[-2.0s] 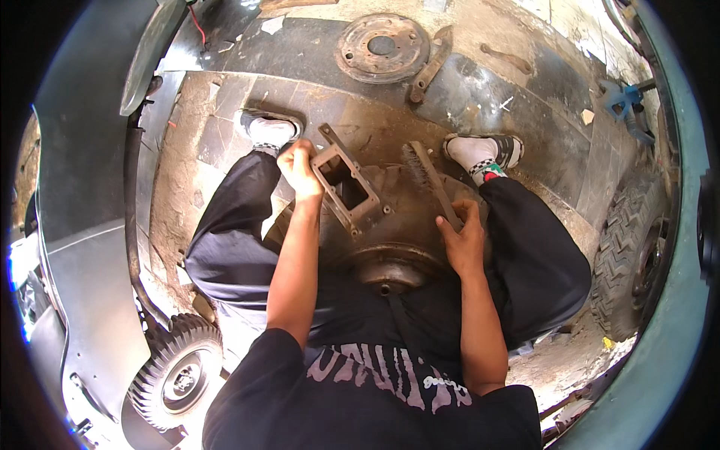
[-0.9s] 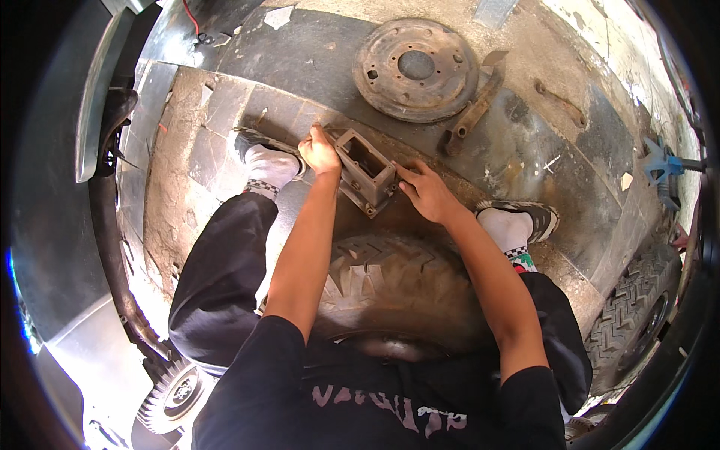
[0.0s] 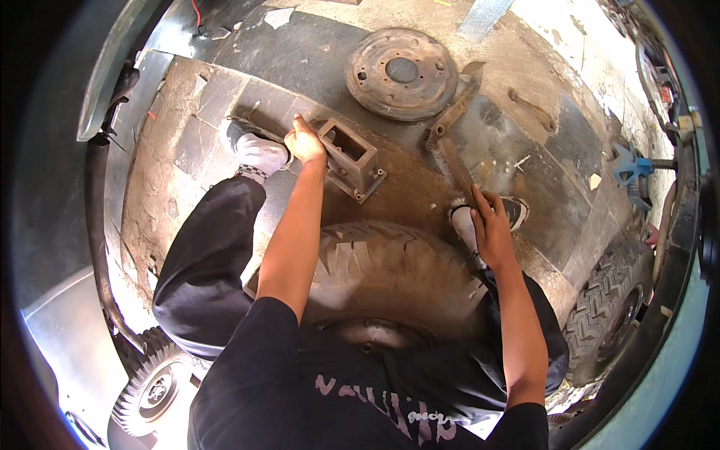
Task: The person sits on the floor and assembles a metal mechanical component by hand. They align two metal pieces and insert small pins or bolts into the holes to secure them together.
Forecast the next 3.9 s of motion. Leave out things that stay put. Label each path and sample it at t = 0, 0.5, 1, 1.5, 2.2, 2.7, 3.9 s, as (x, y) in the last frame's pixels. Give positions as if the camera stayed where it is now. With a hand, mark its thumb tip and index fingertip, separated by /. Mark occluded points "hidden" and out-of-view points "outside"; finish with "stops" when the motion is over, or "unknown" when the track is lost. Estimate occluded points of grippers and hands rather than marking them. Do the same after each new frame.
rectangular metal housing with two arms: (350, 157) (305, 212) (336, 283) (335, 274) (344, 290) (348, 286) (339, 288)
wooden-handled wire brush: (459, 171) (443, 202) (454, 212) (434, 201) (434, 213) stops
left hand: (296, 112)/(308, 133) (215, 177)/(235, 205) (275, 228)/(295, 256) (294, 225)/(297, 244) (349, 252)/(326, 241) (352, 250)/(335, 240) (346, 267)/(327, 264)
right hand: (474, 211)/(474, 186) (454, 244)/(462, 219) (457, 235)/(466, 216) (446, 215)/(448, 204) (422, 305)/(420, 300) (406, 297)/(408, 299) (388, 276)/(396, 257)

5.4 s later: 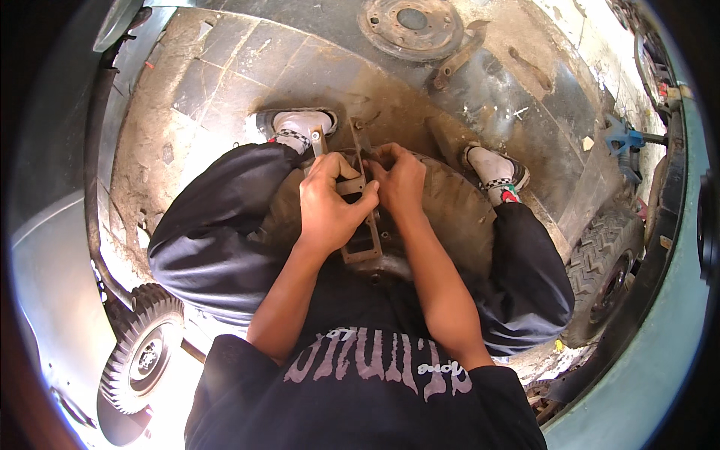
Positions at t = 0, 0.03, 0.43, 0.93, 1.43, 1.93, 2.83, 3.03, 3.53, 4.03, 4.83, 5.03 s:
small dark piece of sandpaper: (376, 157) (376, 156) (375, 161) (385, 205) (381, 160) (381, 157) (388, 186) (383, 185) (388, 190) (381, 188) (382, 183) (384, 155)
left hand: (372, 183)/(348, 182) (371, 183)/(348, 182) (374, 192)/(351, 188) (374, 200)/(357, 191) (372, 199)/(353, 190) (368, 201)/(351, 193) (373, 206)/(355, 197) (373, 206)/(354, 196) (376, 209)/(358, 198) (373, 207)/(357, 197) (376, 206)/(367, 200) (376, 207)/(367, 200)
right hand: (372, 164)/(380, 160) (371, 162)/(379, 158) (373, 165)/(382, 158) (379, 206)/(385, 201) (377, 171)/(384, 167) (377, 178)/(384, 173) (390, 188)/(389, 178) (387, 194)/(380, 187) (398, 196)/(385, 189) (394, 201)/(376, 184) (403, 192)/(377, 173) (400, 181)/(376, 158)

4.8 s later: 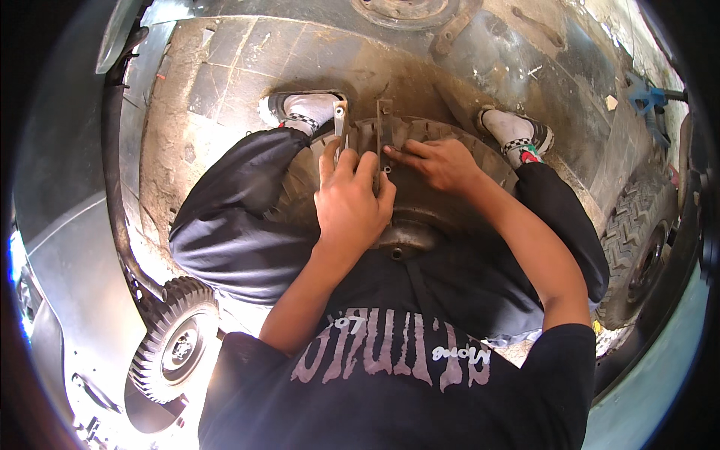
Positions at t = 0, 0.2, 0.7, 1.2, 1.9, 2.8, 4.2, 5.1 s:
small dark piece of sandpaper: (393, 153) (392, 125) (396, 151) (400, 125) (399, 138) (402, 128) stops
right hand: (416, 161)/(386, 143) (412, 150)/(384, 129) (405, 167)/(393, 149) (397, 127)/(407, 123) (392, 146)/(409, 143) (394, 131)/(409, 132) stops

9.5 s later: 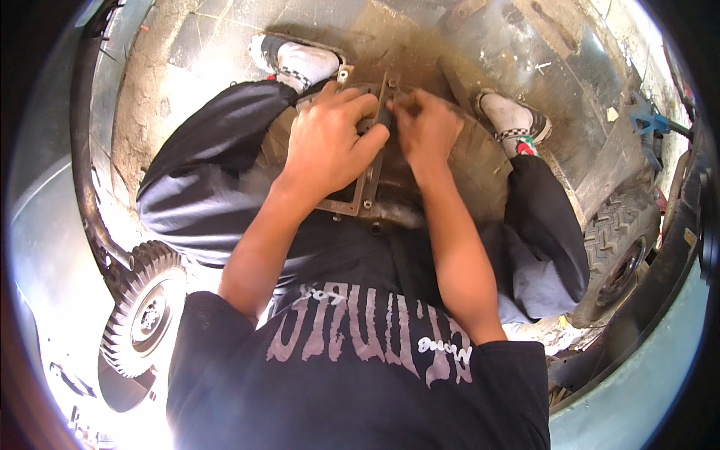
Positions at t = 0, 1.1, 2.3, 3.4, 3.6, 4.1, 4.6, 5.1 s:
small dark piece of sandpaper: (402, 101) (405, 102) (411, 127) (399, 93) (404, 120) (402, 127) (415, 135) (395, 137)
left hand: (377, 129)/(361, 122) (382, 131)/(367, 126) (387, 114)/(364, 120) (382, 112)/(364, 120) (384, 112)/(361, 124) (385, 108)/(362, 115) stops
right hand: (391, 102)/(405, 106) (394, 109)/(409, 113) (393, 129)/(407, 127) (395, 98)/(406, 100) (389, 127)/(398, 126) (397, 128)/(409, 129) (406, 138)/(413, 129) (395, 141)/(396, 133)

